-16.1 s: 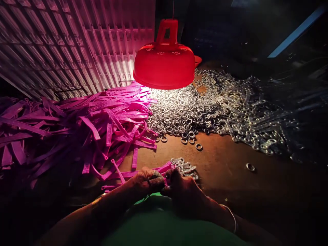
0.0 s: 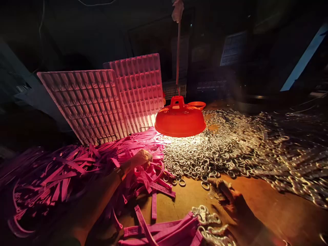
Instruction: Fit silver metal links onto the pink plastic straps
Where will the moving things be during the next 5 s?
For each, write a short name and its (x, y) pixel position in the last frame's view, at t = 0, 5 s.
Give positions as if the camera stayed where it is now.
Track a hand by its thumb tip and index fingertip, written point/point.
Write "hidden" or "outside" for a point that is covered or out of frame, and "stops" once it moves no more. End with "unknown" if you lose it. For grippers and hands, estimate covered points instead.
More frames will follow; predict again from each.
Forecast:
left hand: (153, 158)/(151, 162) (179, 177)/(175, 180)
right hand: (221, 193)/(209, 181) (186, 169)/(183, 172)

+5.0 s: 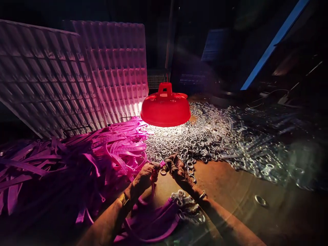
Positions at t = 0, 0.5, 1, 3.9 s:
pink plastic strap: (154, 181) (157, 191) (155, 201) hidden
left hand: (161, 168)/(157, 171) (162, 172)/(157, 177) (167, 177)/(165, 183) (120, 168)/(123, 169)
right hand: (168, 160)/(165, 162) (166, 171)/(159, 162) (165, 170)/(165, 175) (197, 153)/(192, 150)

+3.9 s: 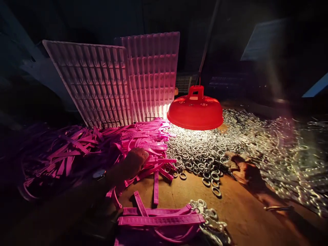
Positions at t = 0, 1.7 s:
pink plastic strap: (156, 161) (168, 164)
left hand: (143, 160)/(145, 162) (169, 170)/(168, 162)
right hand: (226, 165)/(219, 160) (185, 140)/(181, 136)

